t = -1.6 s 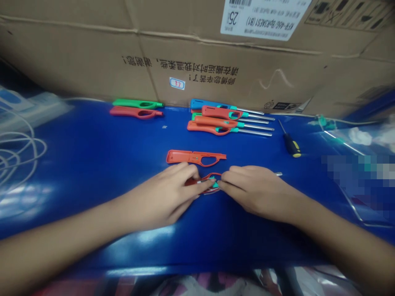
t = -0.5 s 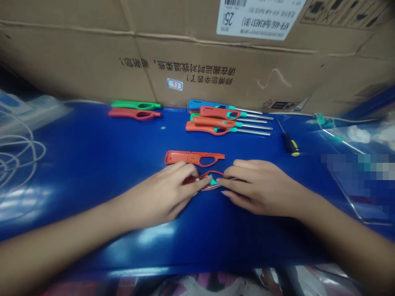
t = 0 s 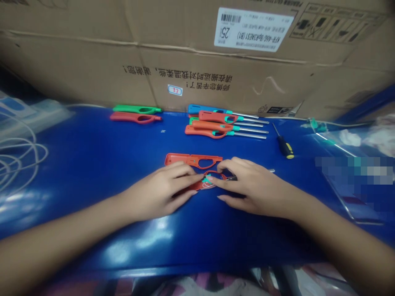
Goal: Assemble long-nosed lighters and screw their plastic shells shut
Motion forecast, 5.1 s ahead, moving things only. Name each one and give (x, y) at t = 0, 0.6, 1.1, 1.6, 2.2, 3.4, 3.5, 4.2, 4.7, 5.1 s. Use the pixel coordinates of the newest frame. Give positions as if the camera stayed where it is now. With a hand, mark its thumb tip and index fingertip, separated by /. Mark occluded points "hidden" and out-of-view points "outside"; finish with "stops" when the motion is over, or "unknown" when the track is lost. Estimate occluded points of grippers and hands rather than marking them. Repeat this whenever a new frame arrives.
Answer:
clear lighter fuel tank: hidden hidden hidden hidden hidden (188, 185) (186, 184) (186, 172) (188, 177) (187, 179)
left hand: (195, 191)/(208, 178) (196, 192)/(204, 183) (196, 190)/(203, 182) (193, 187)/(202, 180) (193, 187)/(203, 180) (198, 188)/(202, 179) (196, 187)/(199, 180) (190, 177)/(196, 164) (198, 181)/(202, 178) (198, 181)/(203, 178)
right hand: (222, 197)/(209, 182) (220, 194)/(208, 180) (221, 186)/(213, 169) (326, 126)/(330, 122) (316, 123)/(320, 122) (211, 189)/(209, 187) (209, 188)/(206, 185) (213, 184)/(210, 185) (211, 180)/(210, 181) (211, 180)/(210, 183)

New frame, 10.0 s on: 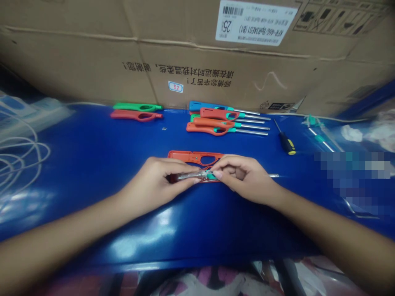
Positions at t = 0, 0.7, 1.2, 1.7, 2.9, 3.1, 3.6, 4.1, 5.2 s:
orange plastic half shell: (196, 157) (196, 157) (196, 157) (196, 157) (196, 157) (196, 157) (196, 157) (196, 157) (214, 155)
left hand: (199, 181)/(205, 173) (189, 181)/(193, 174) (189, 180)/(193, 179) (189, 179)/(191, 178) (191, 182)/(202, 177) (189, 183)/(207, 178) (189, 183)/(208, 178) (190, 183)/(207, 178) (194, 181)/(202, 168)
right hand: (213, 175)/(213, 175) (216, 172)/(211, 170) (213, 189)/(197, 179) (212, 190)/(197, 178) (222, 178)/(219, 179) (220, 178)/(221, 181) (221, 174)/(221, 177) (224, 179)/(221, 181) (231, 163)/(231, 163)

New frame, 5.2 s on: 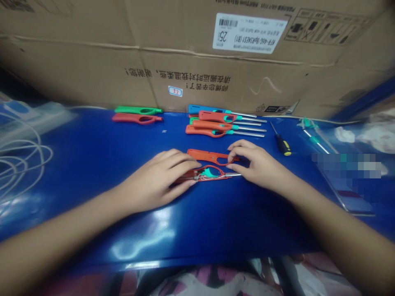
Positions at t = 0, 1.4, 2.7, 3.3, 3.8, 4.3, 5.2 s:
orange long-nosed lighter: (212, 173) (210, 174) (210, 165) (214, 177) (208, 181) (209, 173) (207, 170)
orange plastic half shell: (213, 156) (201, 174) hidden hidden hidden hidden hidden
left hand: (194, 181)/(202, 168) (188, 182)/(195, 175) (191, 173)/(194, 165) (197, 195)/(203, 176) (197, 190)/(198, 183) (190, 183)/(193, 175) (189, 179)/(195, 175)
right hand: (229, 163)/(230, 164) (212, 180)/(208, 168) (226, 166)/(222, 163) (220, 178)/(212, 169) (213, 184)/(211, 179) (220, 176)/(221, 176) (227, 172)/(222, 167)

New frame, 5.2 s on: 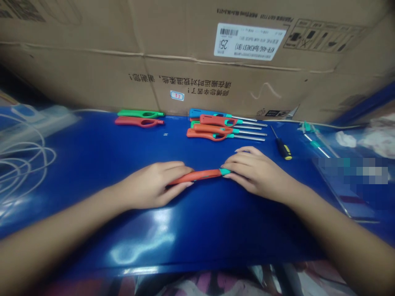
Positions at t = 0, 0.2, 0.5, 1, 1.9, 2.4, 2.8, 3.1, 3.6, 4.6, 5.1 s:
orange long-nosed lighter: (207, 174) (206, 175) (206, 173) (207, 176) (214, 168) stops
black and yellow screwdriver: (282, 147) (282, 147) (282, 147) (282, 147) (282, 147) (280, 142) (268, 141) (247, 140) (237, 149) (220, 170) (223, 165)
tiny metal screw: hidden hidden hidden hidden hidden hidden hidden hidden hidden (176, 150) (181, 143)
left hand: (190, 183)/(196, 179) (192, 184)/(188, 188) (195, 181)/(183, 196) (191, 186)/(193, 187) (191, 176)/(193, 162) (191, 177)/(192, 166) (185, 165)/(186, 151) (163, 142)/(165, 136) (166, 141)/(164, 141) (177, 144)/(177, 150) (166, 137)/(178, 138)
right hand: (228, 176)/(222, 171) (228, 177)/(221, 174) (231, 176)/(223, 174) (228, 176)/(223, 173) (232, 166)/(234, 165) (274, 146)/(282, 144) unknown

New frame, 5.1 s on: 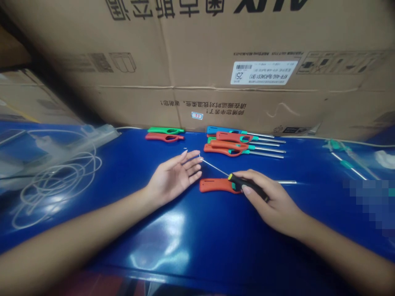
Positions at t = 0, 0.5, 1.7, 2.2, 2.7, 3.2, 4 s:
black and yellow screwdriver: (239, 181) (252, 179) (248, 178) (251, 178) (251, 180) (261, 184) (248, 182)
tiny metal screw: (201, 158) (205, 172) (205, 172) (205, 174) (206, 178) (211, 191) (218, 207)
left hand: (188, 152)/(198, 153) (208, 186)/(214, 170) (205, 167)/(208, 168) (207, 179)/(211, 173) (210, 182)/(213, 181) (213, 196)/(219, 197) (224, 212)/(223, 212)
right hand: (243, 188)/(233, 176) (253, 181)/(249, 176) (251, 177)/(245, 174) (255, 175)/(250, 174) (254, 175)/(248, 176) (255, 185)/(258, 167) (242, 185)/(247, 144)

